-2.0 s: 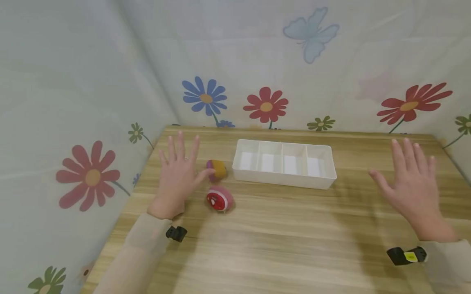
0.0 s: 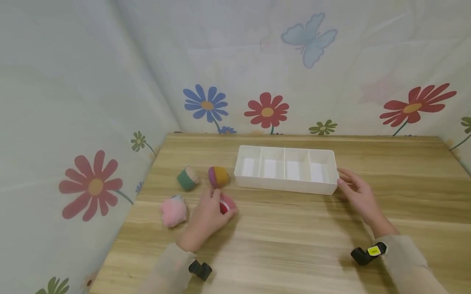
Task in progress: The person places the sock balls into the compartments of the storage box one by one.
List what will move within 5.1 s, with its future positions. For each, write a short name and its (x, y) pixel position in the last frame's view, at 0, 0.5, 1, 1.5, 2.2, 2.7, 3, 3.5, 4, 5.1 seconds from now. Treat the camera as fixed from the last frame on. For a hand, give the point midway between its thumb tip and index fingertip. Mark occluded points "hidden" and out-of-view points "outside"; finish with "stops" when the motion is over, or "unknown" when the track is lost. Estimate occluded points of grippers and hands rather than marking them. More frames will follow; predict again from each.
dark pink and red sock ball: (226, 205) (226, 205) (226, 202) (228, 192) (230, 176) (237, 167) (242, 165) (249, 163) (252, 164) (252, 166)
left hand: (225, 202) (224, 204) (224, 199) (227, 190) (231, 174) (237, 165) (242, 163) (248, 162) (253, 163) (253, 164)

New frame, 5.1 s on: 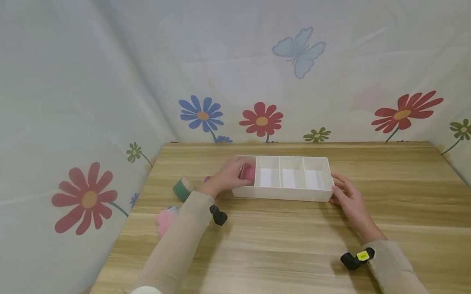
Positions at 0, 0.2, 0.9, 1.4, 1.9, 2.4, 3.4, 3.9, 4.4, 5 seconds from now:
left hand: (249, 172) (248, 171) (237, 169) (230, 171) (219, 176) (208, 181) (182, 196) (176, 208) (173, 217) (174, 217)

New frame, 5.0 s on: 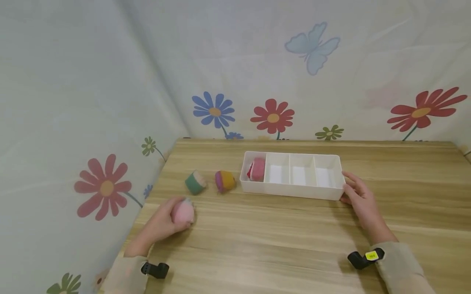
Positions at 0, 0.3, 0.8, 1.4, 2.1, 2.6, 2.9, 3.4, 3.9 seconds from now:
light pink and blue sock ball: (183, 212) (186, 209) (195, 202) (203, 196) (218, 189) (226, 185) (231, 182) (242, 173) (254, 169)
left hand: (186, 208) (188, 205) (197, 198) (204, 192) (216, 186) (224, 182) (230, 178) (240, 171) (251, 167)

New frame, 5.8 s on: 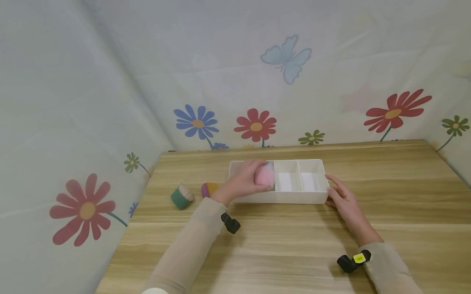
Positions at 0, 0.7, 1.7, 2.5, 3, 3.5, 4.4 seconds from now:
left hand: (264, 174) (262, 175) (247, 175) (227, 174) (210, 176) (193, 179) (181, 189)

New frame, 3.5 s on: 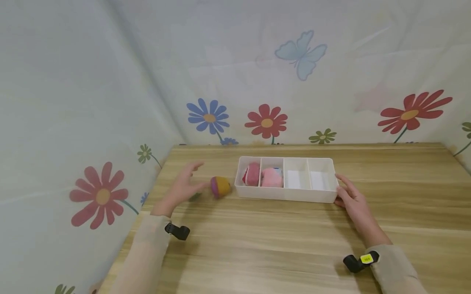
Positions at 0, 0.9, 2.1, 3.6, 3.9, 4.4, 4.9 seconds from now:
green and beige sock ball: (194, 194) (191, 187) (193, 186) (214, 175) (220, 174) (230, 171) (243, 170)
left hand: (203, 172) (190, 182) (195, 183) (216, 173) (223, 172) (232, 170) (245, 167)

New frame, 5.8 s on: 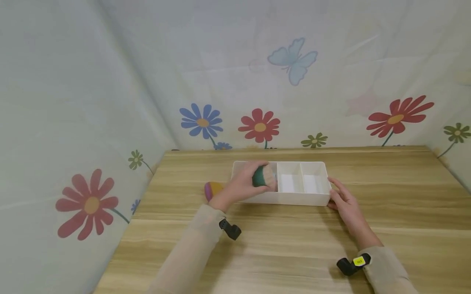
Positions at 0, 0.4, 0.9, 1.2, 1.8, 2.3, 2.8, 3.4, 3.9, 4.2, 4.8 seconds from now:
green and beige sock ball: (263, 176) (274, 175) (285, 174) (290, 175) (294, 178) (292, 180) (288, 183) stops
left hand: (264, 175) (274, 174) (285, 173) (290, 174) (294, 176) (293, 176) (287, 177) (278, 171) (263, 170) (253, 172) (239, 174)

